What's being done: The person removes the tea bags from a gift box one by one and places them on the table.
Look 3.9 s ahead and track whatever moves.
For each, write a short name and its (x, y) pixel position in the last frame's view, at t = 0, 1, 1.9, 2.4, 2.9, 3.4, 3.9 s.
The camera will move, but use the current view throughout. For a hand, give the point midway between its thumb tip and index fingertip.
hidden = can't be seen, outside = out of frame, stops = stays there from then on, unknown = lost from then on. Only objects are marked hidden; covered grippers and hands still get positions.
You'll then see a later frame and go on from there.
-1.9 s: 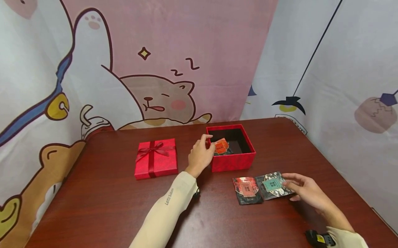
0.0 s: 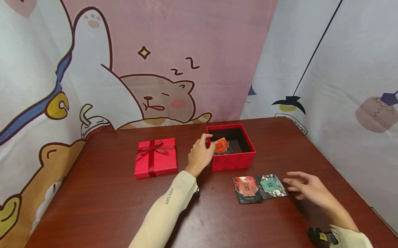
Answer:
right hand: (292, 178) (283, 170) (274, 164) (272, 162) (269, 159) (264, 156) (260, 151)

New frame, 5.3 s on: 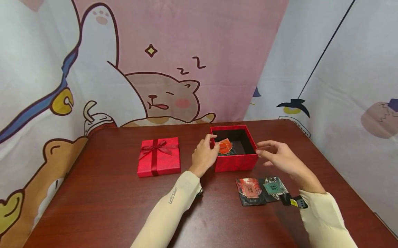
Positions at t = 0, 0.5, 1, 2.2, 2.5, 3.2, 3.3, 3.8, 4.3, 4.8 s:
right hand: (262, 148) (259, 145) (256, 142) (246, 138) (242, 137) (239, 136) (239, 136) (237, 137) (235, 138) (233, 137)

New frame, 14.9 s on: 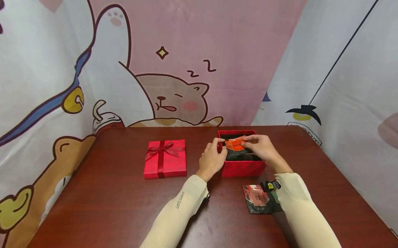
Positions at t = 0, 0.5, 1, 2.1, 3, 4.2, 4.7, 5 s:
orange and black tea bag: (237, 147) (237, 147) (238, 148) (238, 152) (240, 156) (243, 161) (244, 165) (244, 167)
right hand: (246, 142) (247, 143) (248, 144) (249, 148) (250, 151) (253, 156) (253, 159) (253, 161)

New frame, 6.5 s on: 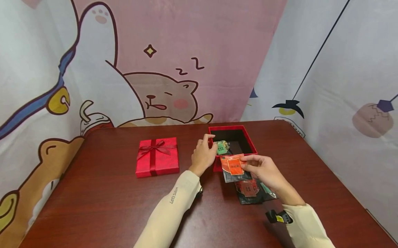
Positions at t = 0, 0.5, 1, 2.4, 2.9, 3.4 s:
orange and black tea bag: (235, 168) (235, 171) (235, 173) (233, 179) (231, 183) (229, 185)
right hand: (245, 163) (245, 165) (245, 167) (244, 173) (242, 177) (239, 179)

